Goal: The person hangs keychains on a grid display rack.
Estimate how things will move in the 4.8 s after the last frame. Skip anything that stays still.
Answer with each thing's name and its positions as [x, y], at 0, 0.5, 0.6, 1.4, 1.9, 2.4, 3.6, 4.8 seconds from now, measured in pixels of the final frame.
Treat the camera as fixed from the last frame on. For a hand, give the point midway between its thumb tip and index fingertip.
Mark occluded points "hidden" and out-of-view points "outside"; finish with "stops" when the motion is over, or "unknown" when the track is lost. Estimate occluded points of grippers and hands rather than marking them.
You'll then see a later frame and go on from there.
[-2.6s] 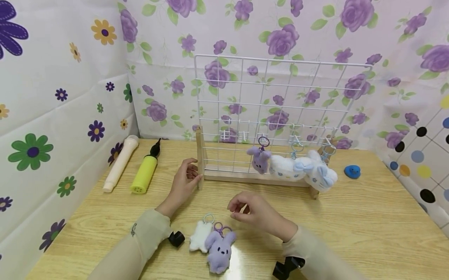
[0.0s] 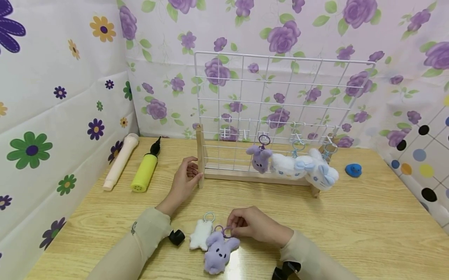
purple plush bunny keychain: [220, 252] [219, 253] [219, 253] [231, 232] [235, 214] [235, 196] [244, 163] [244, 158]
right hand: [227, 227] [228, 223] [229, 222] [233, 207] [235, 192] [237, 176] [246, 141] [243, 137]

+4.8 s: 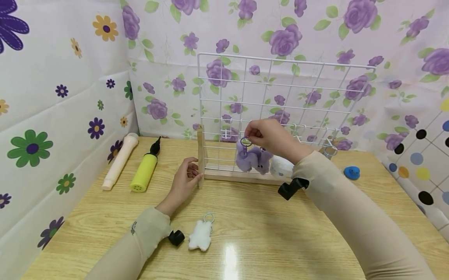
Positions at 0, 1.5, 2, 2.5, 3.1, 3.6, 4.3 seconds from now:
right hand: [245, 138] [246, 148] [239, 167] [232, 184] [221, 200] [214, 206] [208, 213]

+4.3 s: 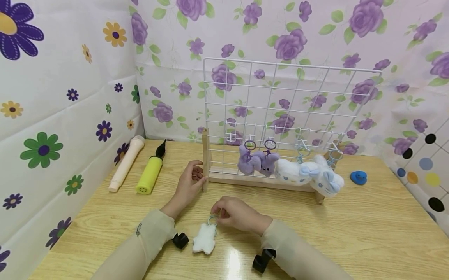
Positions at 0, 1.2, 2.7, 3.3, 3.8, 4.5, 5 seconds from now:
small white plush keychain: [206, 238] [205, 238] [214, 231] [228, 219] [232, 198] [234, 171] [230, 160]
right hand: [212, 216] [212, 220] [220, 206] [227, 195] [232, 175] [232, 148] [230, 140]

